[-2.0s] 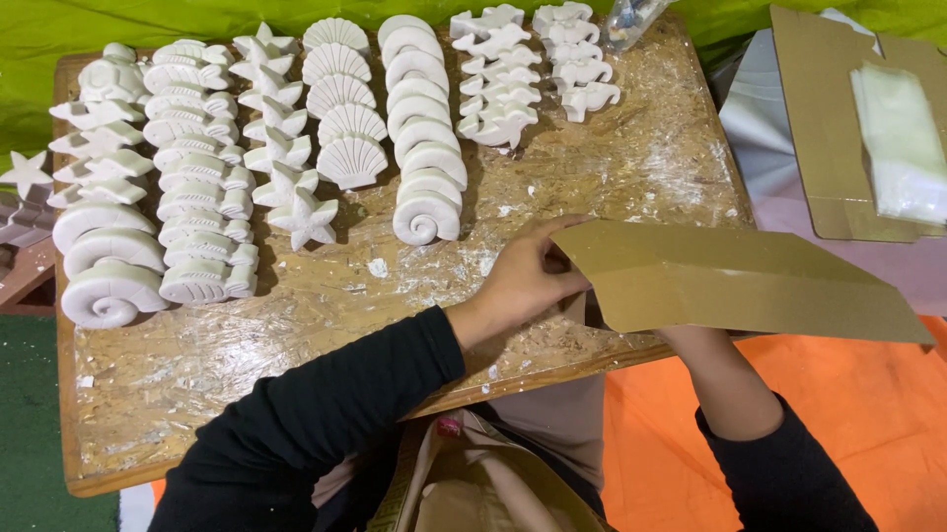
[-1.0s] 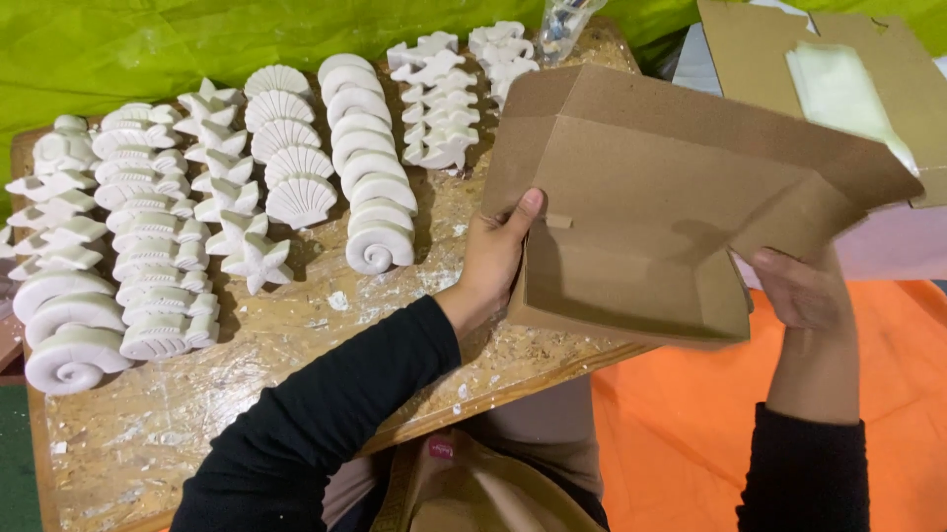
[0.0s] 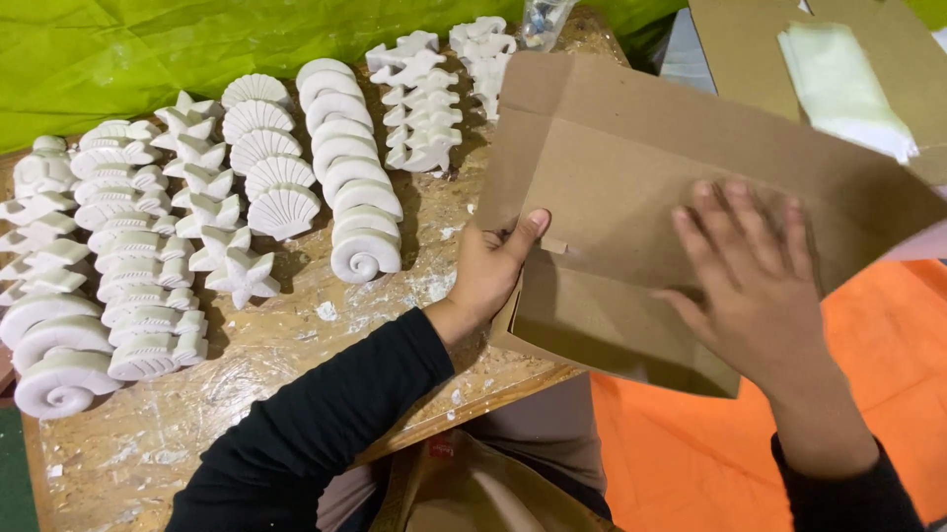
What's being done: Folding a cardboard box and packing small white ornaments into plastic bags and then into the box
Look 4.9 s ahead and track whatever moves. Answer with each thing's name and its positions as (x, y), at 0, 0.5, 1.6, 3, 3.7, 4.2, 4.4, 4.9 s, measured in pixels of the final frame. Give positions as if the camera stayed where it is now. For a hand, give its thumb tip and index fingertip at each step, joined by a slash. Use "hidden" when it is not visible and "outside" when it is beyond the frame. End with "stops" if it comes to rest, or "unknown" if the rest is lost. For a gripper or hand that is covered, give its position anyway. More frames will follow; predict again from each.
brown cardboard box: (658, 251) (627, 269) (640, 274) (637, 234) (626, 227) (627, 177) stops
left hand: (541, 215)/(543, 200) (537, 225)/(526, 203) (597, 236)/(595, 242) (529, 192)/(468, 133) (506, 228)/(493, 173) (505, 163)/(495, 100) (510, 163)/(490, 114) (527, 145)/(520, 118)
right hand: (653, 287)/(679, 215) (633, 280)/(649, 239) (651, 272)/(659, 250) (713, 214)/(687, 208) (769, 218)/(829, 171) (725, 177)/(742, 145) (713, 168)/(729, 136) (711, 200)/(699, 174)

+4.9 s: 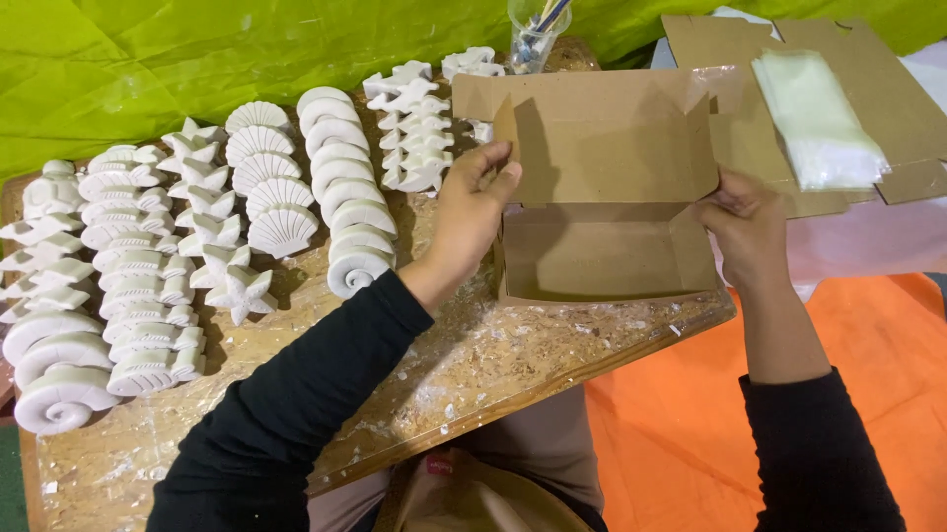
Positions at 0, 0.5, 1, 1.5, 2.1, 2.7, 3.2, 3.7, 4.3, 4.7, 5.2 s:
brown cardboard box: (607, 195) (622, 202) (616, 205) (615, 203) (612, 205) (605, 203) (592, 197) (587, 197) (585, 193) (600, 199) (600, 199)
left hand: (516, 166)/(510, 141) (513, 184)/(475, 92) (542, 192)/(535, 99) (559, 181)/(500, 93) (526, 207)/(488, 114) (528, 248)/(487, 147) (518, 286)/(516, 250) (525, 288)/(522, 250) (523, 286)/(516, 247) (526, 295)/(521, 255) (517, 353)/(524, 322)
right hand: (694, 218)/(681, 193) (749, 122)/(729, 121) (706, 154)/(723, 106) (768, 126)/(727, 103) (695, 217)/(738, 172) (701, 249)/(717, 210) (701, 251)/(699, 221) (689, 239)/(706, 215) (688, 234)/(707, 211) (882, 134)/(873, 144) (827, 136)/(821, 148)

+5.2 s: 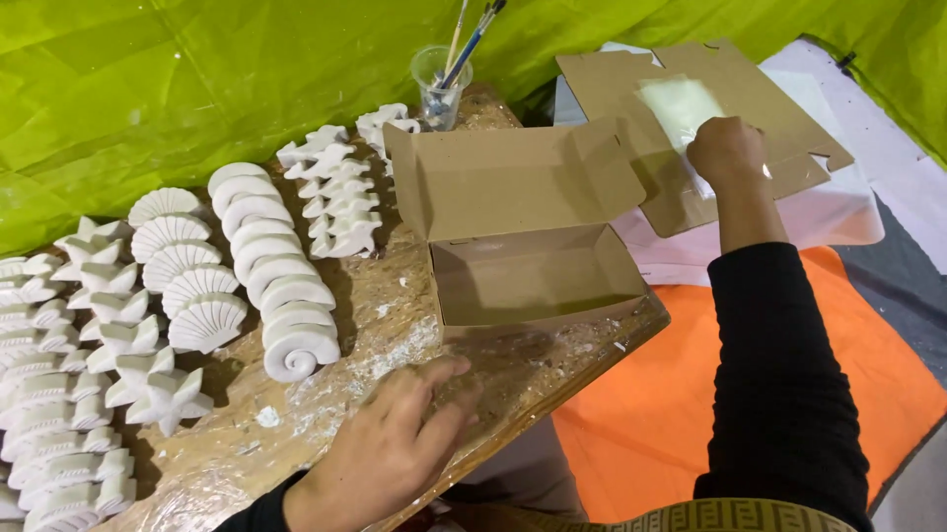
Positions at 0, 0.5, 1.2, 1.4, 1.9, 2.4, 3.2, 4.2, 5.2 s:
clear plastic bag: (695, 130) (714, 86) (408, 418) (395, 405) (352, 441) (295, 458) (299, 465) stops
white spiral shell ornament: (300, 355) (300, 355) (300, 355) (300, 355) (300, 355) (300, 355) (284, 372) (261, 415) (244, 429)
left hand: (467, 416)/(469, 384) (468, 415)/(460, 395) (351, 442)/(371, 345) (336, 421)/(342, 398) (287, 456)/(279, 434) (296, 476)/(259, 446) (263, 486)/(196, 440) (272, 413)/(272, 389) (279, 430)/(219, 367)
right hand: (711, 147)/(709, 157) (747, 103)/(741, 114) (509, 353)/(471, 367) (499, 330)/(485, 333) (445, 396)/(425, 323) (370, 416)/(349, 397) (317, 369)/(293, 350) (264, 391)/(273, 375) (276, 422)/(277, 359)

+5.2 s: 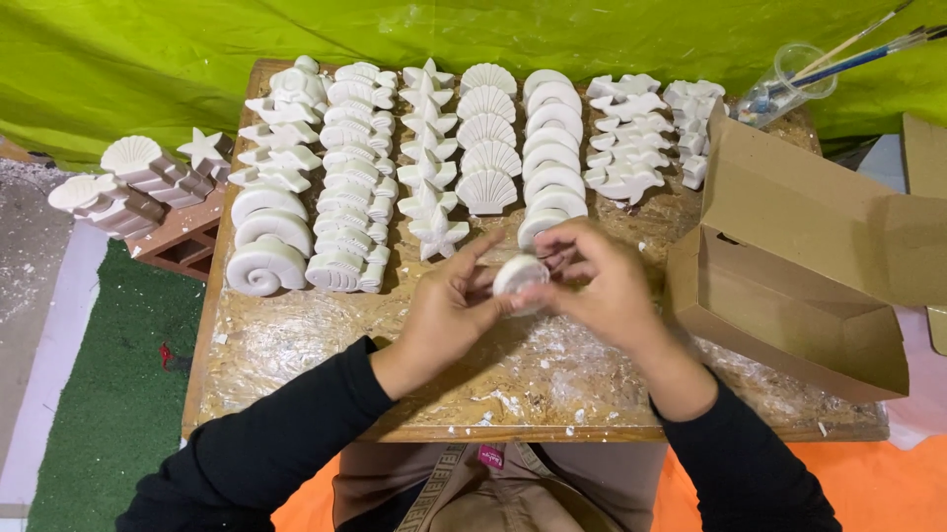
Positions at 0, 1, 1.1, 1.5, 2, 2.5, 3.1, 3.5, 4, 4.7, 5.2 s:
clear plastic bag: (540, 337) (540, 337) (540, 337) (540, 337) (540, 337) (540, 337) (540, 337) (540, 337) (540, 337) (535, 327) (529, 314)
white spiral shell ornament: (522, 284) (529, 278) (531, 281) (526, 289) (532, 280) (541, 296) (538, 298) (547, 298) (533, 278) (555, 327) (582, 328)
left hand: (526, 302)/(501, 226) (517, 295)/(505, 251) (519, 297)/(506, 254) (512, 297)/(481, 271) (507, 278)/(491, 256) (516, 295)/(517, 272) (523, 294)/(521, 274) (528, 318)/(539, 306) (514, 281)/(518, 243) (493, 325)/(502, 310) (505, 310)/(500, 258)
right hand: (524, 294)/(538, 246) (537, 277)/(545, 248) (570, 235)/(559, 242) (537, 264)/(519, 256) (521, 266)/(517, 248) (532, 316)/(519, 250) (557, 272)/(530, 251) (564, 267)/(531, 275) (539, 284)/(534, 233) (555, 338)/(543, 323) (578, 342)/(565, 324)

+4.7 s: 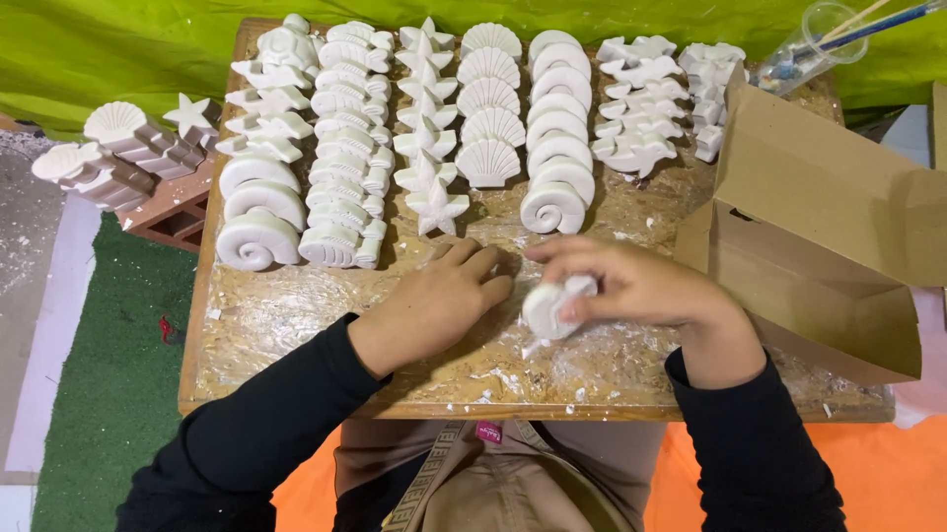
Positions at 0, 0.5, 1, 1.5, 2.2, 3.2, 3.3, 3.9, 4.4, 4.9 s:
clear plastic bag: (536, 307) (530, 294) (532, 286) (588, 260) (592, 279) (595, 338) (593, 336) (598, 304) (610, 302) (636, 278)
white spiral shell ornament: (556, 307) (582, 311) (582, 324) (581, 318) (607, 330) (619, 319) (634, 319) (624, 303) hidden hidden
left hand: (492, 305)/(502, 289) (504, 290)/(500, 236) (504, 264)/(501, 265) (504, 263)/(492, 259) (526, 293)/(530, 277) (548, 319)/(582, 311) (563, 337)/(566, 322) (601, 322)/(628, 287) (607, 313)/(657, 277) (625, 320)/(693, 293)
right hand: (556, 320)/(544, 304) (580, 324)/(567, 305) (583, 332)/(566, 312) (606, 326)/(587, 311) (631, 327)/(609, 315) (655, 340)/(613, 316) (648, 341)/(606, 314) (619, 312)/(629, 305) (627, 297)/(649, 323) (640, 317)/(665, 318)

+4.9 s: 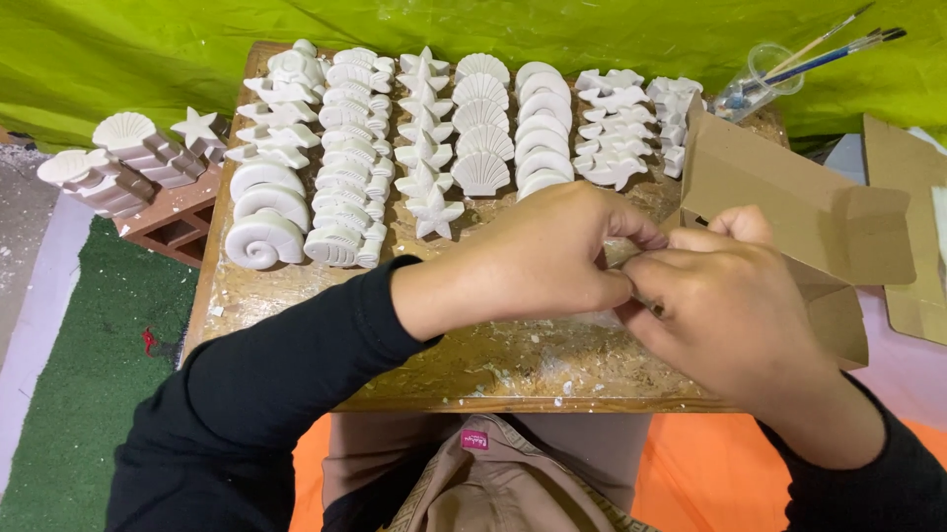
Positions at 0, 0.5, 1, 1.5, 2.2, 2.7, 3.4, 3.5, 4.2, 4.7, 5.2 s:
clear plastic bag: (621, 263) (643, 281) (693, 213) (661, 182) (551, 224) (585, 266) (590, 264) (591, 265) (585, 272) (600, 258) (580, 249)
white spiral shell ornament: hidden hidden (634, 182) (605, 250) (538, 271) (526, 315) (525, 310) (522, 313) (519, 310) (533, 304) hidden
left hand: (615, 289)/(671, 268) (682, 248)/(730, 245) (664, 220)/(717, 156) (593, 230)/(581, 159) (543, 292)/(552, 261) (528, 325)/(552, 295) (528, 323)/(558, 285) (525, 327)/(550, 286) (523, 305)/(542, 289) (527, 316)/(556, 284) (542, 253)/(572, 239)
right hand: (625, 301)/(647, 302) (677, 258)/(703, 280) (581, 300)/(631, 196) (602, 265)/(618, 241) (665, 238)/(679, 196) (726, 168)/(698, 189) (697, 181)/(711, 130) (767, 135)/(807, 100) (580, 276)/(538, 270) (669, 282)/(655, 219) (617, 249)/(588, 233)

